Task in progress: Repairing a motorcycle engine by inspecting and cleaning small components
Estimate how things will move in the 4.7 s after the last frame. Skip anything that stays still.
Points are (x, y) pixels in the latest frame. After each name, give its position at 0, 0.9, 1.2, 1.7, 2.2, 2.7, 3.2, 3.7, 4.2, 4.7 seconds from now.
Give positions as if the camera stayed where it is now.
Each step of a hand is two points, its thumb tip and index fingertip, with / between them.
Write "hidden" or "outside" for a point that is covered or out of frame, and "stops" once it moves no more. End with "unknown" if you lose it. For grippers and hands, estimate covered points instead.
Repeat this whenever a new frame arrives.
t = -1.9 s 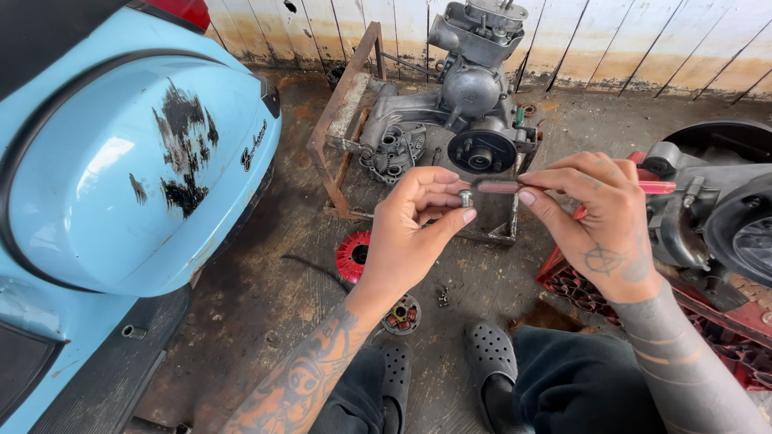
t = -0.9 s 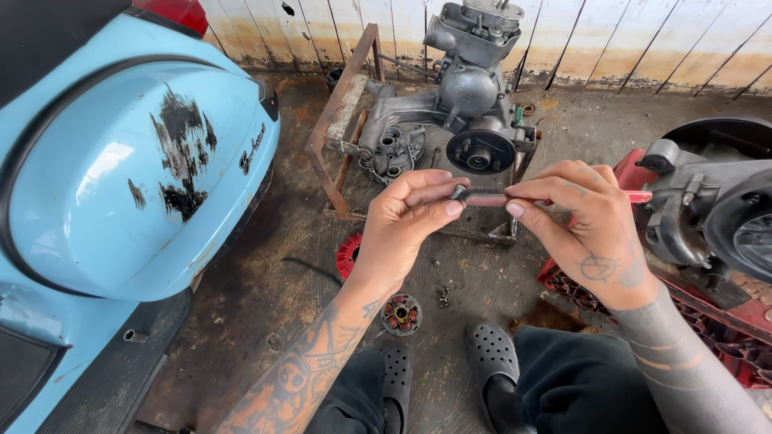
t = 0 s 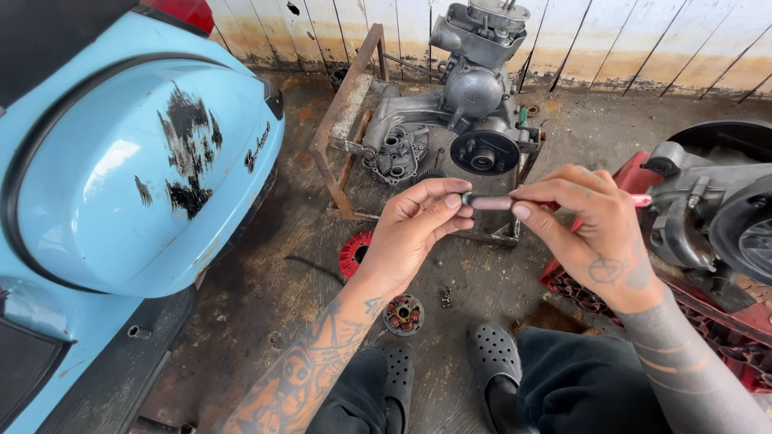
red-handled wire brush: (555, 201) (564, 200) (570, 199) (565, 205) (571, 199) (570, 200) (567, 202) (569, 208) (602, 152) (489, 294)
short silver bolt: (466, 199) (468, 198) (467, 198) (470, 204) (471, 203) (469, 196) (471, 201) (465, 197) (378, 169) hidden
left hand: (454, 202)/(468, 186) (453, 199)/(467, 200) (453, 200)/(468, 194) (463, 214)/(465, 199) (465, 218)/(467, 201) (457, 207)/(465, 194) (457, 208)/(468, 199) (454, 205)/(464, 193) (373, 182)/(376, 172) (380, 285)/(382, 281)
right hand: (516, 215)/(513, 199) (520, 213)/(517, 199) (521, 208)/(521, 195) (523, 209)/(522, 202) (528, 203)/(526, 193) (526, 204)/(525, 197) (524, 207)/(523, 196) (524, 212)/(522, 202) (621, 155)/(602, 156) (482, 298)/(474, 293)

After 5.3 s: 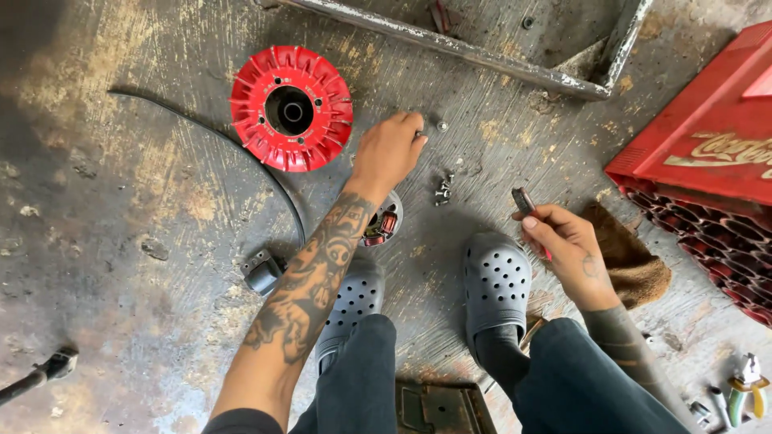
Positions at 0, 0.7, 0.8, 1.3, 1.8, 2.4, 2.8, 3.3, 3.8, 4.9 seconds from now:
red-handled wire brush: (537, 229) (547, 226) (547, 225) (543, 226) (532, 232) (528, 252) (512, 239) (517, 233) (521, 225) (510, 227)
flat metal washer: hidden hidden hidden (390, 155) (411, 181) (453, 233) (432, 224) (414, 215) (424, 216) (443, 228)
left hand: (420, 142)/(415, 134) (421, 146)/(422, 120) (409, 151)/(408, 124) (390, 167)/(387, 152) (461, 210)/(466, 189) (457, 246)/(455, 220) (437, 237)/(433, 215) (416, 222)/(411, 205) (423, 229)/(421, 208) (452, 244)/(445, 219)
right hand: (527, 220)/(522, 222) (531, 234)/(531, 227) (531, 234)/(531, 228) (530, 234)/(529, 229) (540, 230)/(515, 223) (512, 252)/(494, 242) (503, 240)/(485, 230) (516, 234)/(496, 226) (510, 224)/(495, 212) (503, 229)/(485, 222)

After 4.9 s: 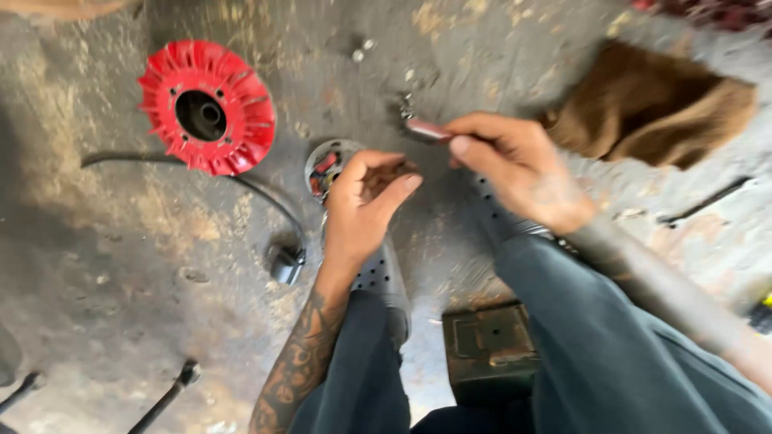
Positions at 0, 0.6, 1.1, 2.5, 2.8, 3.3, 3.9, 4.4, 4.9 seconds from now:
red-handled wire brush: (470, 141) (457, 142) (464, 151) outside outside (413, 53) (397, 39) (399, 39) (402, 27)
small dark ring: hidden hidden hidden hidden hidden (371, 69) (356, 60) (360, 54) (359, 48)
left hand: (419, 181)/(405, 157) (427, 191)/(412, 166) (401, 176)/(396, 154) (341, 173)/(343, 160) (353, 124)/(355, 110) (375, 96)/(367, 70) (366, 69)/(361, 59) (365, 64)/(365, 53) (363, 64)/(362, 46)
right hand: (462, 147)/(442, 146) (447, 149)/(430, 156) (458, 156)/(442, 154) outside outside (391, 65)/(388, 60) (381, 49)/(380, 51) (380, 54)/(375, 41) (381, 42)/(383, 35)

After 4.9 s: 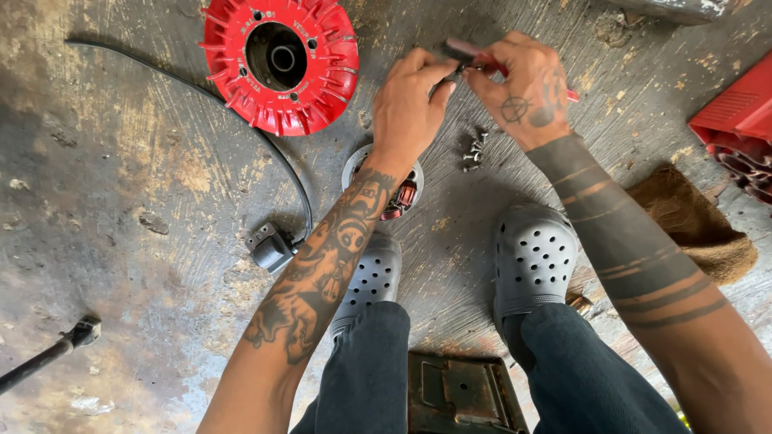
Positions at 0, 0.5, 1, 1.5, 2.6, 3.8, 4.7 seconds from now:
red-handled wire brush: (502, 68) (516, 44) (538, 110) (536, 141) (546, 147) (545, 164) (520, 182)
short silver bolt: hidden (474, 58) (604, 88) (631, 111) (654, 113) (629, 137) hidden
small dark ring: (462, 69) (473, 53) (466, 107) (469, 133) (485, 140) hidden hidden
left hand: (446, 85)/(453, 69) (463, 71)/(468, 43) (460, 137)/(456, 102) (465, 159)/(463, 134) (468, 160)/(474, 135) (476, 179)/(470, 166) (448, 165)/(456, 190)
right hand: (475, 73)/(481, 68) (485, 49)/(488, 57) (477, 134)/(481, 104) (480, 153)/(485, 135) (484, 169)/(484, 128) (491, 185)/(492, 161) (484, 200)/(489, 175)

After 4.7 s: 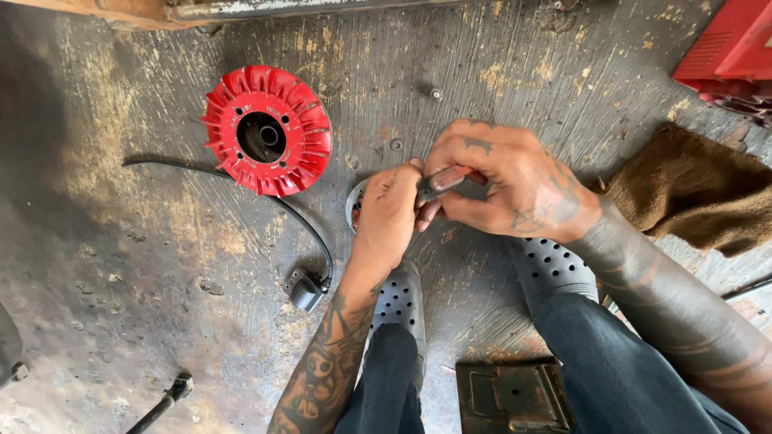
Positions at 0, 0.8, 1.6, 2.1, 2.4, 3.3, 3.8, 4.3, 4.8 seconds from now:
red-handled wire brush: (473, 177) outside outside outside outside outside hidden hidden hidden
short silver bolt: hidden (398, 126) (414, 115) (420, 119) (409, 123) (409, 123) hidden hidden hidden
flat metal washer: (396, 145) hidden hidden hidden hidden (381, 182) hidden hidden hidden
left hand: (414, 171)/(426, 193) (397, 137)/(390, 127) (409, 127)/(410, 115) (408, 127)/(410, 111) (392, 130)/(395, 108) (384, 214)/(385, 177) unknown
right hand: (446, 202)/(437, 179) outside outside outside outside (538, 16)/(507, 11) unknown

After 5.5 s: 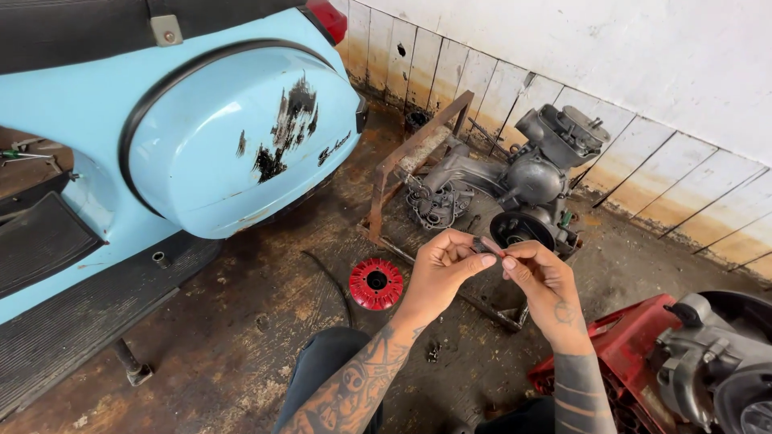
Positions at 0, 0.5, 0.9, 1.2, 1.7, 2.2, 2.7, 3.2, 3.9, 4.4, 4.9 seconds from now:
red-handled wire brush: (504, 257) (513, 263) (510, 264) (512, 269) (519, 270) (522, 272) (516, 269) (517, 268) (513, 269) (518, 267) (521, 268)
left hand: (488, 259)/(481, 245) (487, 260)/(478, 243) (495, 266)/(485, 249) (500, 269)/(492, 252) (492, 267)/(483, 248) stops
right hand: (508, 260)/(502, 260) (515, 265)/(511, 267) (511, 268)/(508, 267) (513, 271)/(508, 269) (518, 271)/(516, 267) (517, 273)/(515, 269) (516, 273)/(512, 274) (514, 269)/(511, 266) (509, 272)/(507, 270) (515, 269)/(513, 265) (515, 270)/(516, 260)

